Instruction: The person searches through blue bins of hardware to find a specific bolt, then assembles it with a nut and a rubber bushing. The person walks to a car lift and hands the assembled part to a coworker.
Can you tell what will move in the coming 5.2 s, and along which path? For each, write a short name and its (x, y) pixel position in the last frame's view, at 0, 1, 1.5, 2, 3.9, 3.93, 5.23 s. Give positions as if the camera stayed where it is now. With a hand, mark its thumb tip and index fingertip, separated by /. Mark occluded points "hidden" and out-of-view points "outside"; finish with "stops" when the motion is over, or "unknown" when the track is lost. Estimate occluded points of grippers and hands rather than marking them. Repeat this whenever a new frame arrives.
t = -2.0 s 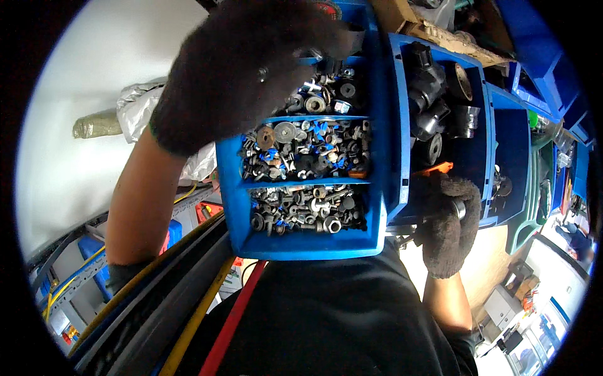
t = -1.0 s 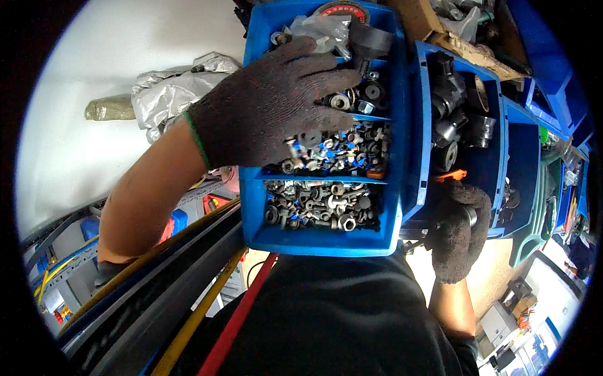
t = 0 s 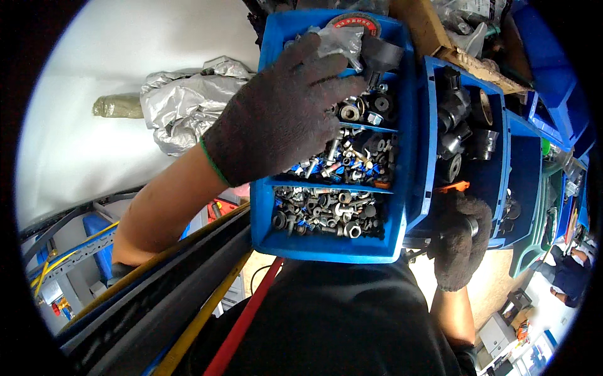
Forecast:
metal stabilizer link rod with ball joints: (441, 238) (441, 240) (444, 239) (444, 240) (460, 326) (459, 329) (417, 346)
left hand: (323, 137)/(318, 132) (308, 156)/(314, 156) (317, 152)/(323, 152) (323, 219)/(311, 212) (236, 188)/(235, 180) (244, 203)/(242, 195) (422, 323)/(421, 321)
right hand: (464, 227)/(457, 202) (454, 232)/(454, 205) (457, 227)/(457, 204) (454, 231)/(458, 206) (500, 337)/(506, 319) (499, 340)/(504, 323) outside/(461, 375)

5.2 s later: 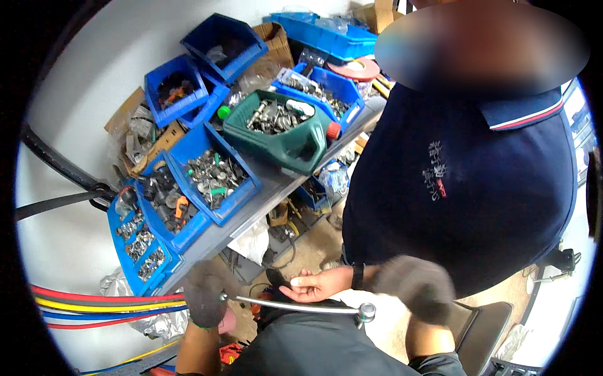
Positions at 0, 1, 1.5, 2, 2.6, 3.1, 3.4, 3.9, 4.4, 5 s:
metal stabilizer link rod with ball joints: (297, 307) (274, 266) (276, 275) (276, 275) (290, 264) (296, 266) (290, 267) (289, 275) (288, 278) (292, 280)
left hand: (233, 281)/(223, 278) (226, 258)/(214, 235) (223, 264)/(229, 257) (222, 264)/(229, 259) (239, 230)/(251, 226) (251, 232)/(259, 226) (245, 235)/(252, 228) (243, 246)/(253, 246) (247, 255)/(255, 255) (256, 261)/(262, 260)
right hand: (385, 322)/(369, 282) (336, 249)/(324, 253) (329, 263)/(321, 261) (322, 264)/(314, 262) (321, 284)/(320, 276) (323, 285)/(323, 278) (319, 284)/(317, 278) (318, 286)/(315, 286) (317, 286)/(315, 284) (320, 289)/(320, 282)

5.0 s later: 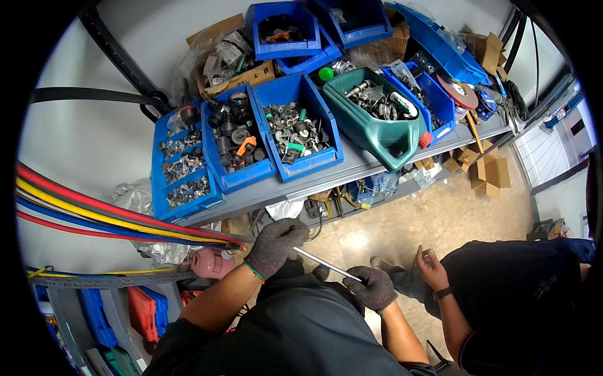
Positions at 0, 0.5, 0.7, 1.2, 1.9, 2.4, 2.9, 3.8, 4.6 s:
metal stabilizer link rod with ball joints: (327, 264) (329, 269) (333, 273) (316, 252) (356, 254) (426, 267) (390, 267) (384, 268) (388, 264)
left hand: (303, 231)/(307, 233) (310, 239)/(318, 250) (319, 250)/(325, 261) (296, 226)/(304, 229) (350, 214)/(351, 218) (450, 231)/(450, 233) (417, 228)/(416, 229) (401, 238)/(405, 236) (409, 233)/(406, 234)
right hand: (347, 282)/(349, 275) (340, 281)/(343, 273) (338, 283)/(342, 276) (340, 269)/(349, 268) (361, 267)/(369, 267) (444, 269)/(458, 249) (496, 307)/(485, 293) (400, 268)/(400, 252) unknown

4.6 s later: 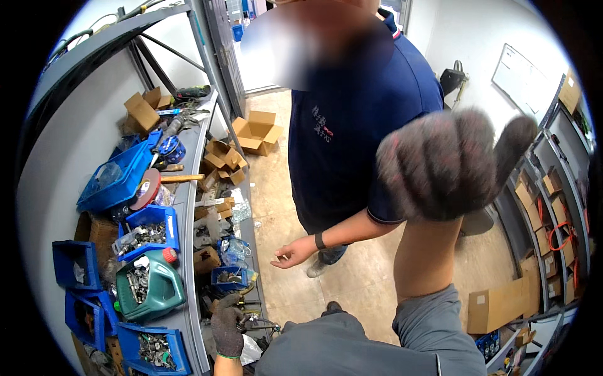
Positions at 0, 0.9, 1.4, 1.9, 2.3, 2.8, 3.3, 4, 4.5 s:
metal stabilizer link rod with ball joints: (257, 324) (265, 323) (259, 323) (240, 219) (250, 242) (258, 325) (261, 329) (260, 326) (263, 321)
left hand: (229, 306)/(238, 300) (241, 304)/(242, 291) (230, 301)/(236, 287) (241, 290)/(214, 256) (248, 305)/(250, 297) (259, 313)/(255, 300) (257, 315)/(255, 300) (251, 319)/(241, 299) (264, 323)/(253, 305)
right hand: (464, 176)/(430, 165) (258, 319)/(255, 310) (256, 297)/(256, 291) (248, 223)/(236, 194) (247, 230)/(253, 229) (253, 305)/(253, 299) (254, 308)/(252, 304) (256, 297)/(256, 300) (276, 313)/(271, 306)

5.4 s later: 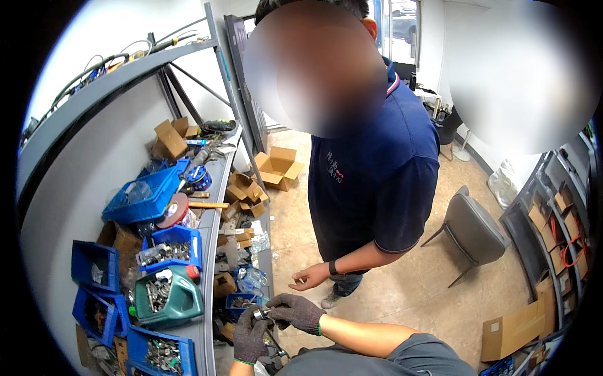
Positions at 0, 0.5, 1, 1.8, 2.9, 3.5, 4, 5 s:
metal stabilizer link rod with ball joints: (269, 334) (269, 334) (270, 340) (313, 313) (304, 190) (314, 133) (308, 102) (282, 78)
left hand: (263, 323)/(257, 309) (263, 323)/(259, 309) (265, 330)/(260, 315) (316, 307)/(309, 294) (303, 188)/(302, 182) (315, 134)/(314, 131) (309, 101)/(310, 100) (282, 79)/(282, 79)
right hand: (270, 312)/(268, 309) (271, 311)/(269, 308) (271, 318)/(268, 316) (324, 295)/(319, 293) (312, 186)/(310, 189) (322, 126)/(320, 131) (315, 99)/(313, 102) (285, 75)/(284, 78)

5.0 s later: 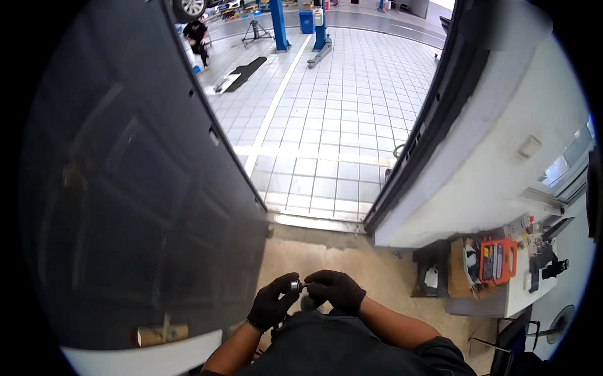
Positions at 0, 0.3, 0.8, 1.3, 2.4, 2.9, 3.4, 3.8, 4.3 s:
metal stabilizer link rod with ball joints: (290, 299) (290, 167) (323, 72) (389, 52) (472, 63) (491, 76) (504, 85) (513, 92) (524, 100)
left hand: (293, 292)/(292, 275) (292, 168)/(291, 160) (323, 69)/(321, 68) (389, 52)/(389, 52) (473, 64)/(475, 64) (491, 76)/(493, 76) (505, 86)/(506, 87) (516, 93)/(516, 93) (527, 102)/(527, 102)
right hand: (309, 287)/(305, 283) (305, 152)/(300, 158) (329, 67)/(326, 71) (395, 49)/(392, 53) (476, 64)/(476, 66) (497, 79)/(498, 80) (514, 106)/(513, 109) (526, 99)/(526, 100) (541, 102)/(542, 102)

